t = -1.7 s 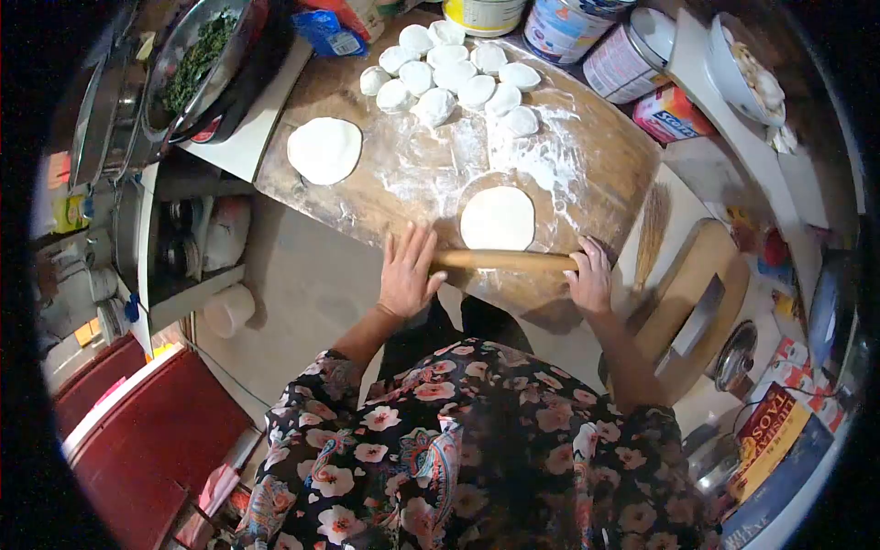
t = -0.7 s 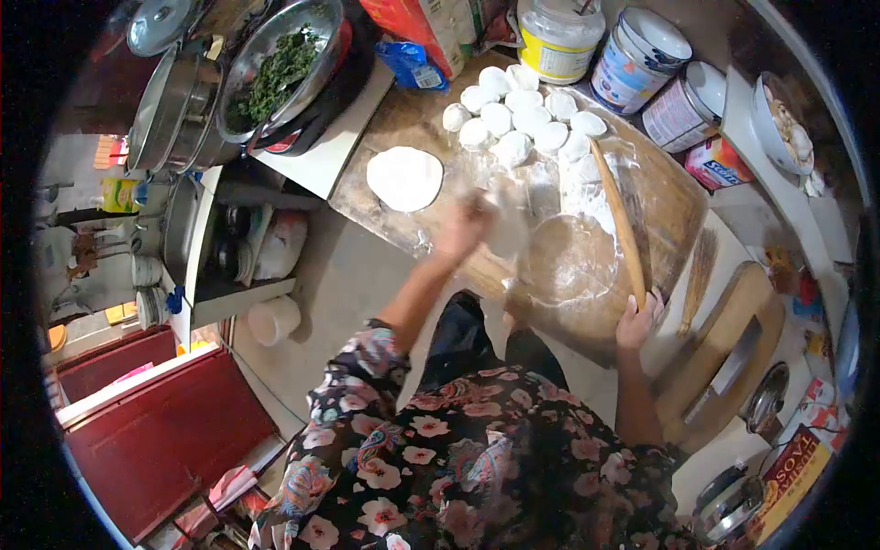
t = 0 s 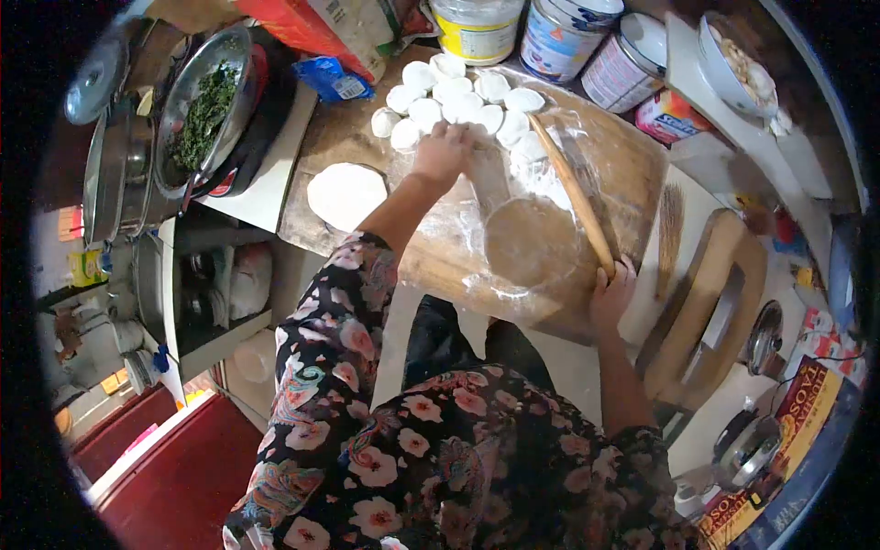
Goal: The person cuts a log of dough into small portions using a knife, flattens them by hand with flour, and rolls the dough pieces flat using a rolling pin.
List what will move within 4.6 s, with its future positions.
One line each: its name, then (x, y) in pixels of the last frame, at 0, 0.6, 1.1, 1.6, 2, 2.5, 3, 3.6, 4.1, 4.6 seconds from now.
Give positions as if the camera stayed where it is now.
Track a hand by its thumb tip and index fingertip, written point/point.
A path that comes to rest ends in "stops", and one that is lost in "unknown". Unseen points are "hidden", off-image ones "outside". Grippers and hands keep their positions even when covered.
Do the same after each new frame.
wooden rolling pin: (575, 195) (568, 197) (568, 199) (568, 201) (554, 253) (551, 250) (549, 230) (532, 209) (528, 203) (526, 202)
white dough piece: (443, 142) (479, 210) (468, 231) (537, 238) (544, 250) (542, 249) (540, 242) (537, 239) stops
left hand: (462, 156)/(469, 135) (514, 226)/(505, 186) (490, 246)/(469, 206) (544, 259)/(563, 228) (500, 228)/(493, 190) (494, 235)/(482, 197) (491, 221)/(475, 181) (475, 182)/(449, 147) (469, 180)/(441, 148) (461, 183)/(434, 153)
right hand: (601, 269)/(617, 262) (603, 269)/(616, 264) (604, 272)/(619, 264) (602, 270)/(615, 264) (603, 269)/(615, 246) (595, 263)/(619, 232) (593, 243)/(619, 209) (588, 216)/(607, 183) (586, 205)/(605, 171) (580, 200)/(596, 164)

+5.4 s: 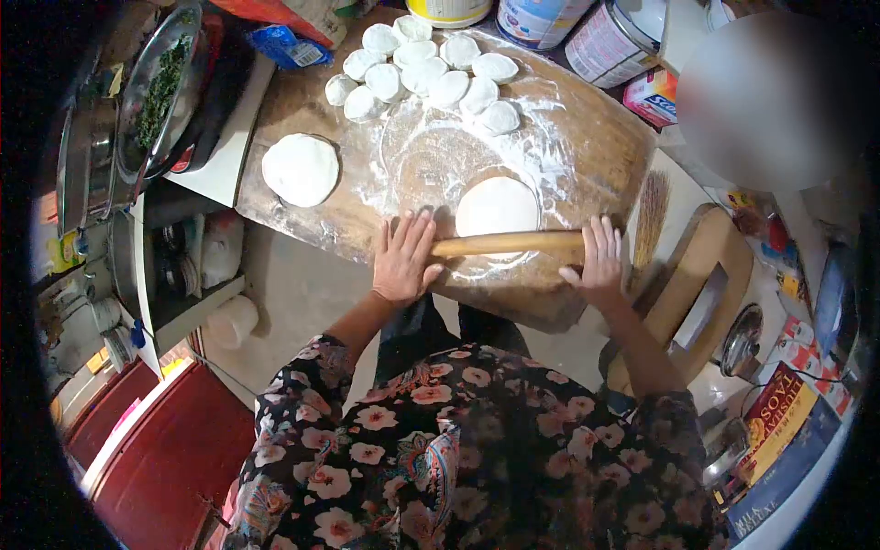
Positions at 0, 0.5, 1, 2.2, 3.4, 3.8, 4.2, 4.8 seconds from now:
wooden rolling pin: (503, 242) (491, 252) (558, 175) (564, 168) (553, 177) (554, 169) (552, 176) (510, 217)
white dough piece: (498, 214) (495, 222) (500, 230) (308, 174) stops
white dough piece: (362, 104) (362, 104) (362, 104) (362, 104) (469, 222) (475, 207) (466, 224) (502, 231)
left hand: (439, 265)/(429, 221) (429, 251)/(410, 209) (487, 202)/(478, 180) (350, 94)/(341, 70) (489, 239)/(493, 210) (509, 224)/(510, 179) (489, 243)/(470, 204) (453, 183)/(434, 144)
right hand: (563, 260)/(587, 220) (558, 277)/(567, 251) (575, 258)/(590, 250) (576, 258)/(592, 250) (572, 261)/(586, 251) (575, 257)/(587, 252) (573, 261)/(588, 253) (569, 228)/(589, 200)

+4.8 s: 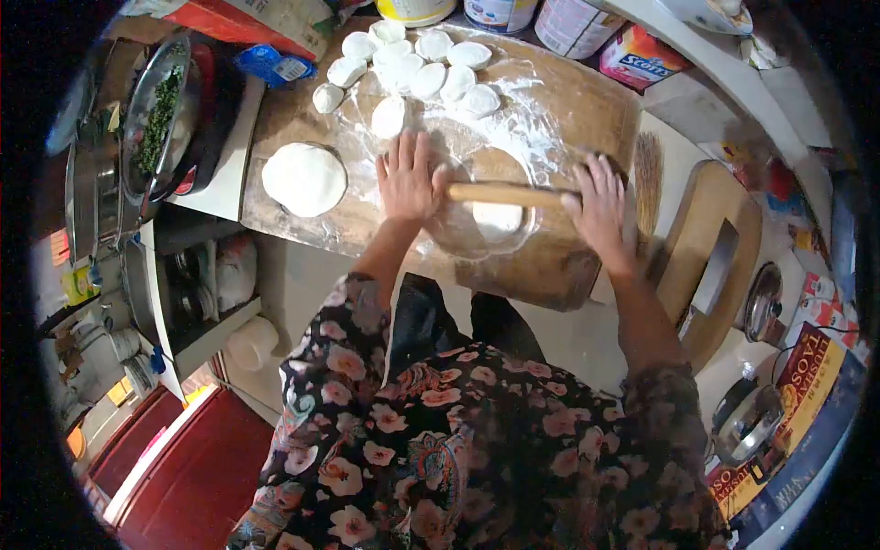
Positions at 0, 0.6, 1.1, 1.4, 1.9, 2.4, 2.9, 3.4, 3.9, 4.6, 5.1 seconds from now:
wooden rolling pin: (503, 194) (493, 183) (481, 174) (489, 225) (490, 236) (482, 228) (494, 203) (482, 183) (467, 167) (488, 218) (546, 158)
white dough piece: (498, 209) (494, 210) (489, 203) (488, 208) (487, 205) (487, 200) (492, 195) (486, 193) (483, 192) (489, 198) (493, 203)
left hand: (443, 168)/(419, 134) (425, 164)/(391, 132) (412, 163)/(377, 134) (430, 239)/(410, 202) (434, 254)/(409, 213) (424, 244)/(400, 202) (434, 212)/(426, 166) (418, 197)/(392, 161) (394, 163)/(358, 137) (425, 226)/(399, 186) (475, 187)/(469, 162)
right hand: (564, 198)/(580, 167) (556, 174)/(569, 141) (544, 157)/(557, 124) (552, 233)/(571, 192) (553, 253)/(571, 211) (546, 251)/(567, 211) (549, 229)/(574, 194) (544, 187)/(560, 144) (539, 159)/(549, 119) (556, 237)/(570, 199) (568, 241)/(585, 231)

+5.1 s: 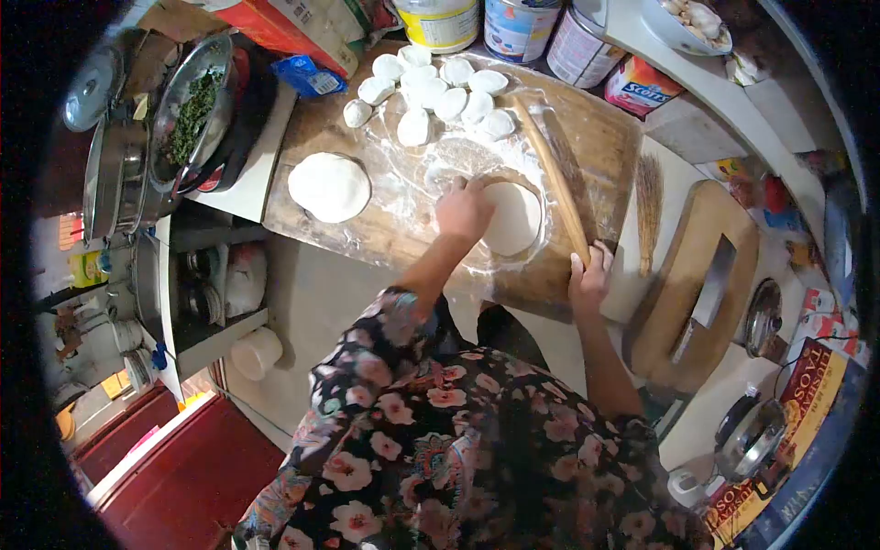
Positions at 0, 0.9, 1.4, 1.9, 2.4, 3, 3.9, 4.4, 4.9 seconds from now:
wooden rolling pin: (555, 179) (555, 175) (563, 178) (557, 179) (560, 178) (552, 177) (518, 232) (510, 231) (500, 230)
white dough piece: (506, 217) (388, 197) (337, 187) stops
small white dough piece: (357, 113) (357, 113) (364, 113) (456, 216) (471, 202) (453, 189) (512, 233) (507, 231) (497, 224)
left hand: (490, 202)/(486, 179) (377, 199)/(370, 176) (375, 112)/(358, 99) (482, 230)/(467, 202) (507, 220)/(503, 174) (479, 197)/(469, 162) (469, 231)/(455, 188) (460, 234)/(446, 192) (454, 239)/(436, 197)
right hand: (575, 255)/(590, 247) (575, 255)/(590, 247) (576, 255)/(592, 249) (575, 255)/(591, 248) (575, 253)/(591, 251) (575, 254)/(589, 249) (567, 254)/(586, 225) (561, 250)/(583, 221) (551, 255)/(570, 221)

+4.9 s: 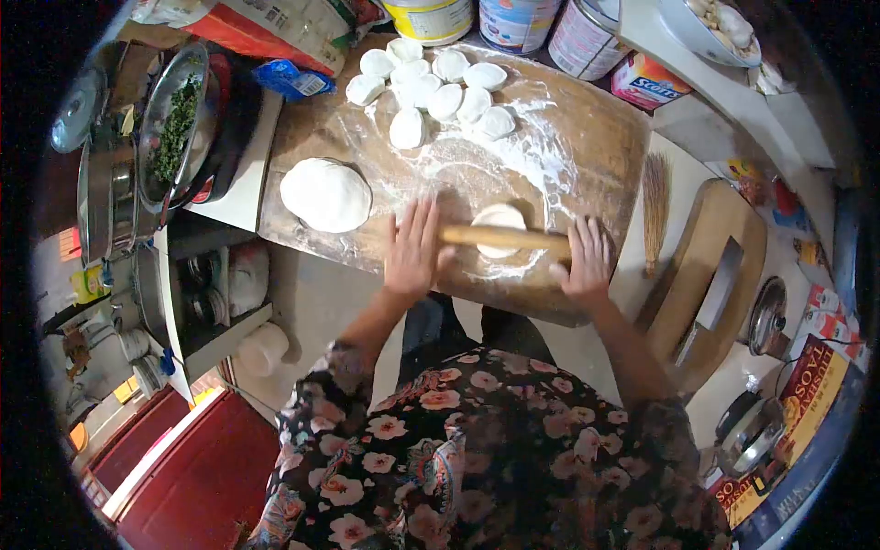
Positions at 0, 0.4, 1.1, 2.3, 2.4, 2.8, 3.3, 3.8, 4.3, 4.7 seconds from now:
wooden rolling pin: (500, 238) (490, 197) (486, 242) (515, 188) (530, 155) (528, 152) (525, 158) (506, 230) (497, 247) (493, 231)
small white dough piece: (498, 231) (492, 220) (488, 226) (482, 216) (483, 217) (442, 207) (440, 167) (499, 226) stops
left hand: (453, 248)/(433, 205) (436, 197)/(411, 164) (436, 262)/(412, 226) (452, 236)/(436, 214) (463, 215)/(451, 198) (464, 207)/(464, 194) (453, 192)/(426, 157) (445, 219)/(422, 181) (442, 267)/(419, 228) (438, 245)/(414, 210)
right hand: (553, 261)/(573, 226) (544, 199)/(563, 165) (540, 262)/(564, 223) (564, 245)/(573, 224) (569, 240)/(581, 223) (567, 237)/(583, 222) (566, 237)/(579, 222) (568, 257)/(575, 235) (561, 260)/(579, 227) (559, 247)/(576, 208)

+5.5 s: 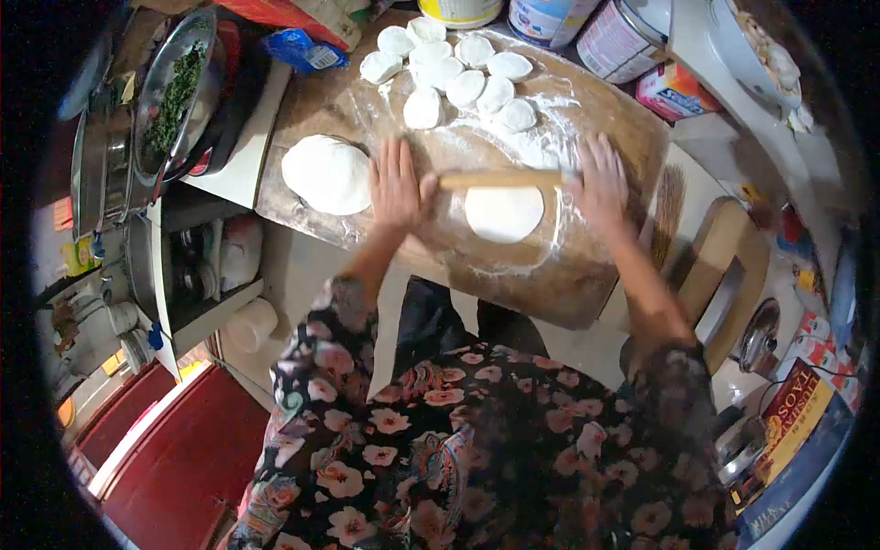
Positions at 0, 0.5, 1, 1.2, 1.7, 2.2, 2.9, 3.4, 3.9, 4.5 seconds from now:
wooden rolling pin: (498, 179) (497, 194) (497, 206) (494, 183) (538, 209) (571, 182) (570, 183) (569, 180) (571, 178) (609, 179)
small white dough piece: (503, 208) (503, 207) (502, 208) (501, 209) (503, 224) (509, 228) (343, 175) (331, 174) stops
white dough piece: (422, 109) (422, 109) (422, 109) (422, 109) (422, 109) (422, 109) (422, 109) (419, 101) (468, 87) (518, 116)
left hand: (433, 177)/(402, 142) (434, 200)/(404, 164) (436, 230)/(407, 193) (419, 167)/(388, 137) (462, 237)/(451, 193) (495, 213)/(490, 200) (336, 180)/(316, 148) (445, 120)/(433, 89) (486, 113)/(482, 75) (526, 142)/(541, 115)
right hand: (564, 177)/(584, 140) (559, 195)/(579, 156) (555, 204)/(571, 159) (558, 196)/(576, 159) (569, 274)/(582, 257) (583, 262)/(597, 252) (580, 261)/(598, 250) (581, 261)/(597, 252) (583, 262)/(598, 252) (591, 263)/(605, 259)

